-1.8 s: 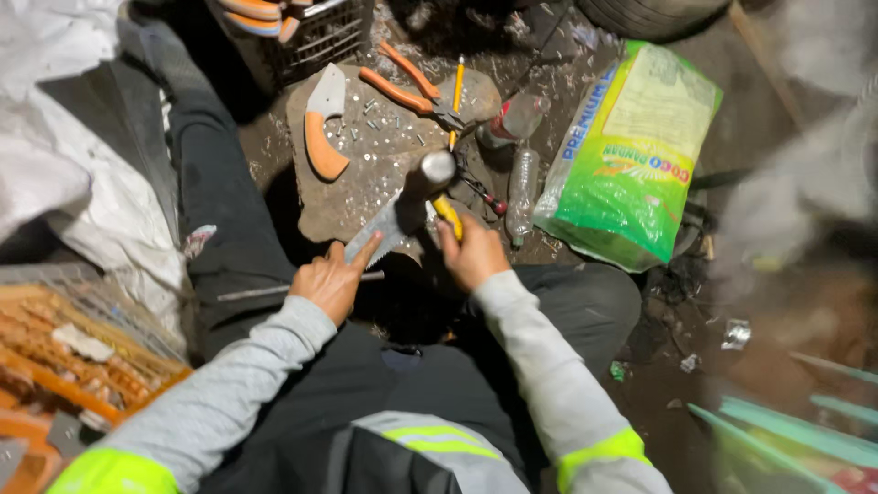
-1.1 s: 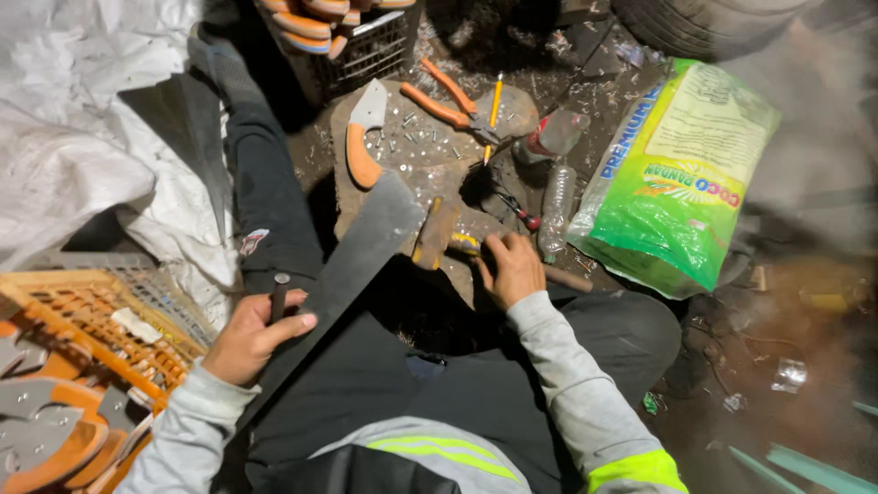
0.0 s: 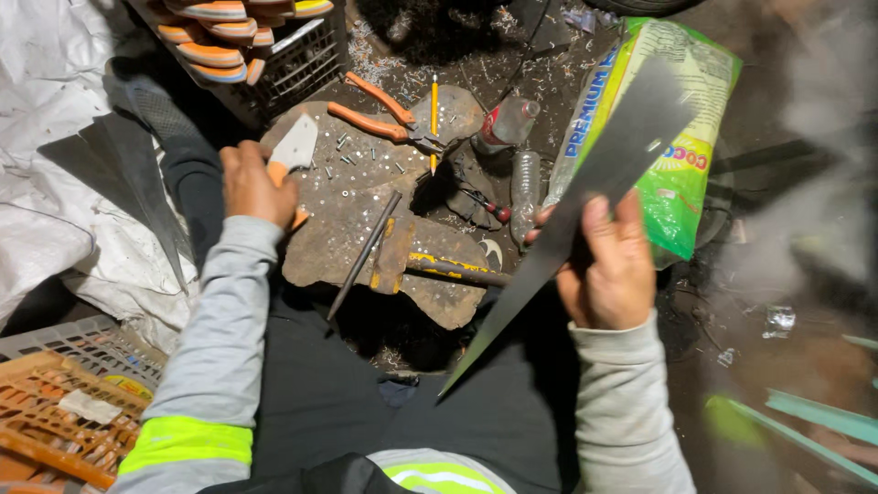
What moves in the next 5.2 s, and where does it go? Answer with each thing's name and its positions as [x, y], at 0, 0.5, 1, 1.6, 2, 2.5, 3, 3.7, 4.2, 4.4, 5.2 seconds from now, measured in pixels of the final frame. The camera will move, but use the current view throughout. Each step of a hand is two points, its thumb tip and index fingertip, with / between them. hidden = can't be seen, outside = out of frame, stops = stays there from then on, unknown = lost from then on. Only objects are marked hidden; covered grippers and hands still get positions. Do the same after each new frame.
steel saw blade: [583, 199] [403, 282] [396, 317] [454, 349] [461, 363] [467, 364] [468, 360] [467, 358] [459, 350] [434, 342] [224, 210]
orange and grey saw handle: [281, 167] [235, 278] [221, 347] [261, 451] [268, 478] [271, 478] [275, 468] [277, 459] [287, 439] [310, 412] [174, 373]
left hand: [289, 174]/[261, 148] [271, 262]/[272, 199] [284, 314]/[296, 245] [325, 397]/[352, 340] [328, 420]/[358, 359] [332, 421]/[355, 361] [333, 416]/[356, 357] [335, 410]/[351, 354] [360, 406]/[381, 350] [368, 379]/[384, 369] [206, 343]/[220, 325]
right hand: [598, 204]/[584, 192] [391, 266]/[440, 271] [376, 313]/[425, 310] [407, 357]/[462, 340] [419, 369]/[478, 361] [420, 375]/[479, 366] [419, 367]/[486, 356] [418, 364]/[485, 352] [414, 361]/[457, 336] [400, 324]/[416, 296] [352, 166]/[356, 158]

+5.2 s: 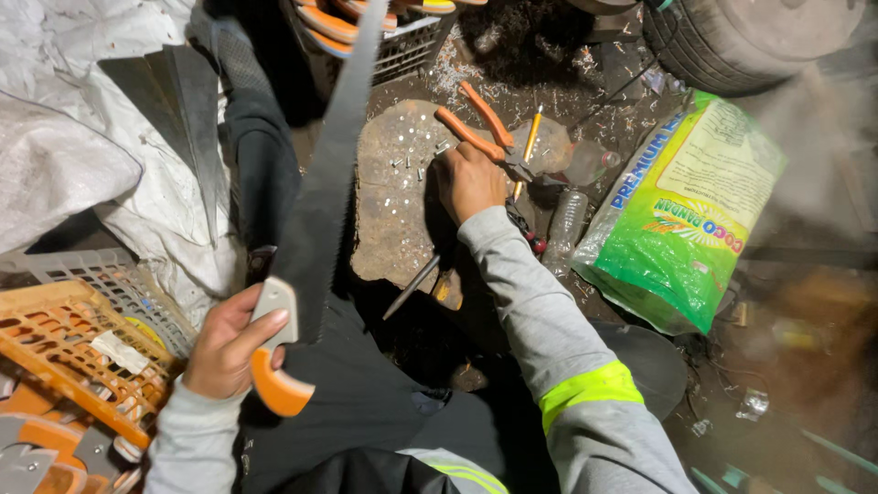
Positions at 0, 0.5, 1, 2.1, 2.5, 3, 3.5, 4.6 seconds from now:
steel saw blade: [327, 185] [445, 153] [478, 172] [438, 169] [502, 227] [546, 340] [455, 431] [509, 372]
orange and grey saw handle: [269, 343] [373, 291] [393, 298] [358, 291] [374, 327] [341, 325] [385, 371] [364, 355]
left hand: [280, 314]/[294, 298] [393, 271]/[397, 257] [411, 285]/[419, 257] [370, 285]/[377, 254] [404, 316]/[414, 292] [361, 325]/[372, 294] [402, 371]/[415, 325] [380, 337]/[401, 287]
right hand: [442, 170]/[448, 163] [438, 240]/[442, 223] [423, 289]/[426, 272] [381, 276]/[393, 269] [454, 292]/[459, 270] [571, 317]/[578, 322] [425, 394]/[435, 392] [518, 340]/[541, 352]

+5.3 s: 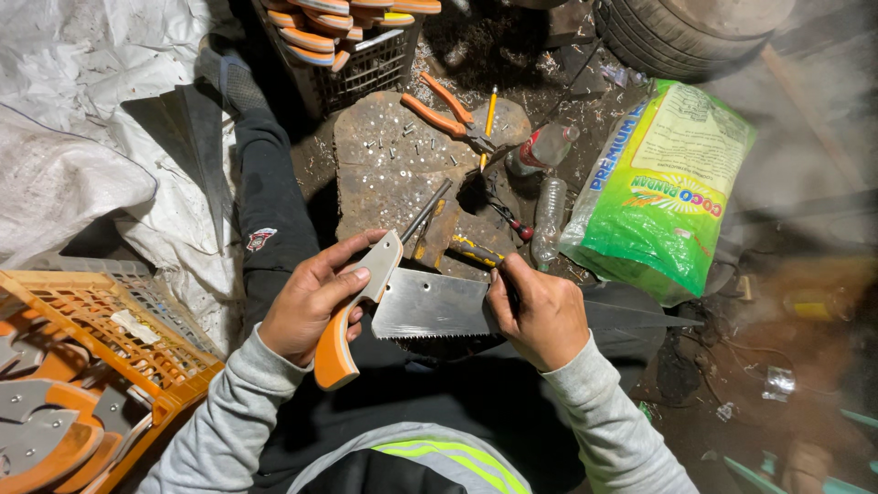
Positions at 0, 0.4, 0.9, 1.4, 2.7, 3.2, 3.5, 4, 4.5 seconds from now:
steel saw blade: [486, 307] [486, 309] [499, 307] [501, 306] [524, 270] [518, 279] [514, 259] [391, 165] [332, 125]
orange and grey saw handle: [353, 296] [352, 297] [385, 319] [392, 321] [393, 312] [398, 317] [390, 309] [281, 266] [284, 240]
small metal bolt: hidden hidden hidden hidden hidden hidden hidden [309, 227] [299, 198]
left hand: [365, 276]/[385, 238] [371, 286]/[391, 248] [401, 320]/[427, 291] [408, 322]/[435, 293] [417, 308]/[435, 279] [421, 312]/[440, 283] [415, 300]/[431, 273] [292, 253]/[295, 216] [290, 224]/[286, 195]
right hand: [492, 277]/[507, 279] [495, 277]/[513, 278] [502, 282]/[515, 275] [504, 282]/[519, 277] [461, 308]/[452, 286] [453, 316]/[453, 300] [433, 292]/[448, 290] [446, 167]/[452, 169] [439, 147]/[448, 141]

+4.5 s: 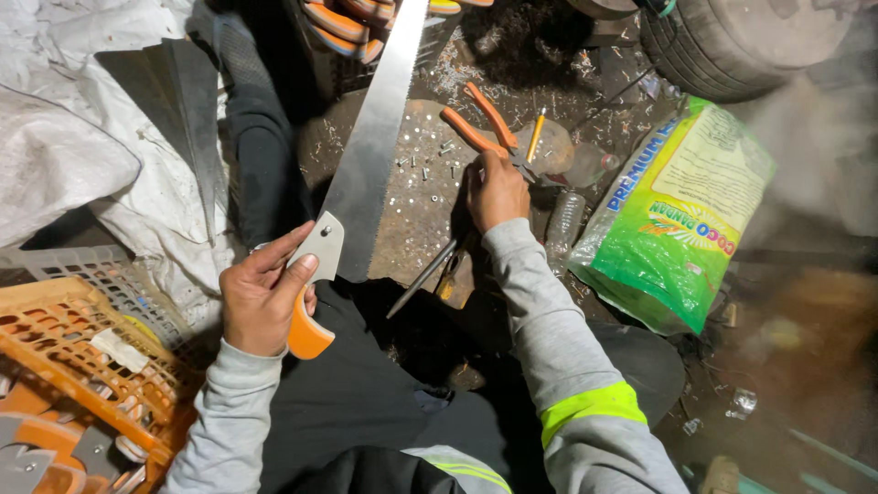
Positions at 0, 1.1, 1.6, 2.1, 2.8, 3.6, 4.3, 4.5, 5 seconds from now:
steel saw blade: [370, 151] [539, 251] [536, 395] [550, 412] [564, 419] [552, 422] [551, 411] [543, 407] [523, 399]
orange and grey saw handle: [305, 279] [378, 339] [422, 401] [432, 406] [427, 405] [419, 409] [450, 399] [439, 397] [410, 390]
red and black screwdriver: [527, 238] [527, 238] [527, 238] [527, 238] [527, 238] [527, 238] [527, 238] [526, 236] [585, 262]
small metal bolt: [325, 231] [431, 322] [481, 386] [489, 399] hidden hidden hidden hidden hidden
left hand: [313, 261]/[310, 226] [394, 335]/[416, 301] [434, 420]/[463, 362] [445, 421]/[472, 379] [436, 417]/[468, 382] [432, 419]/[465, 384] [461, 429]/[462, 403] [451, 421]/[448, 403] [418, 408]/[417, 398]
right hand: [474, 169]/[484, 164] [499, 283]/[497, 257] [525, 347]/[539, 330] [534, 389]/[545, 380] [465, 446]/[462, 428] [458, 446]/[457, 421] [570, 243]/[578, 237] [535, 260]/[539, 248] [543, 271]/[546, 253]

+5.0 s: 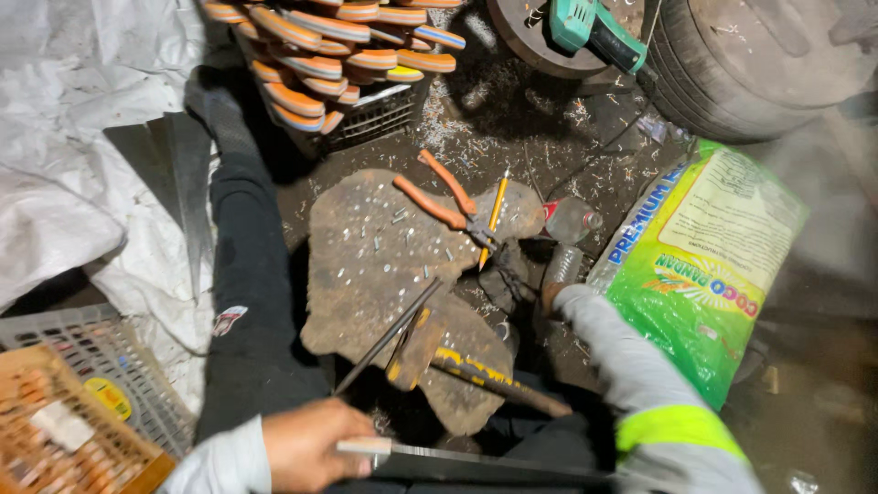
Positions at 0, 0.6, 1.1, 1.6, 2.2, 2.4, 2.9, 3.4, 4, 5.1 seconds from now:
steel saw blade: [480, 464] [449, 342] [479, 380] [474, 381] [430, 280] [429, 280] [423, 278] [426, 279] [274, 224] [266, 167]
orange and grey saw handle: [357, 447] [304, 395] [321, 479] [323, 489] [320, 373] [319, 373] [320, 371] [326, 369] [239, 373] [249, 310]
red and black screwdriver: [572, 305] [776, 470] [545, 427] [531, 420] [414, 488] [414, 488] [409, 493] [409, 487] [405, 376] [378, 372]
left hand: [362, 469]/[364, 455] [348, 402]/[352, 401] [350, 417]/[370, 465] [357, 450]/[367, 476] [349, 375]/[353, 349] [349, 371]/[349, 349] [347, 367]/[347, 343] [355, 368]/[357, 350] [264, 324]/[266, 334] [261, 285]/[266, 296]
right hand: [541, 305]/[547, 285] [718, 426]/[731, 419] [454, 417]/[454, 431] [462, 419]/[465, 410] outside outside outside outside [440, 402]/[431, 380] [387, 389]/[384, 370]

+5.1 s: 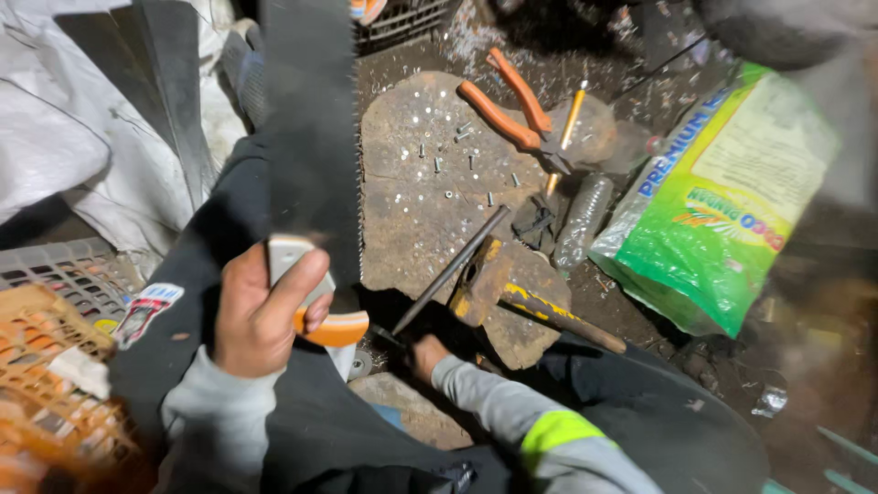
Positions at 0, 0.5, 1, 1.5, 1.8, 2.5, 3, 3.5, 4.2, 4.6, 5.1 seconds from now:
steel saw blade: [313, 117] [337, 134] [520, 231] [559, 238] [552, 249] [496, 221] [511, 237] [534, 246] [533, 256] [516, 259] [517, 252]
orange and grey saw handle: [299, 288] [308, 309] [398, 370] [416, 366] [423, 371] [394, 335] [402, 338] [414, 343] [411, 351] [405, 352] [403, 349]
red and black screwdriver: [395, 342] [496, 361] [530, 414] [505, 379] [432, 440] [508, 467] [508, 467] [528, 474] [531, 451] [527, 442] [523, 474]
left hand: [312, 259]/[315, 272] [332, 264]/[331, 271] [432, 358]/[436, 353] [433, 374]/[450, 345] [429, 375]/[451, 338] [425, 328]/[414, 328] [428, 335]/[421, 316] [433, 345]/[432, 323] [423, 352]/[423, 334] [420, 354]/[423, 323] [416, 351]/[417, 327]
right hand: [405, 359]/[400, 340] [474, 388]/[466, 385] [455, 433]/[463, 421] [457, 404]/[464, 396] [454, 398]/[467, 395] outside/[531, 476] outside/[526, 475] outside outside outside/[576, 492] outside

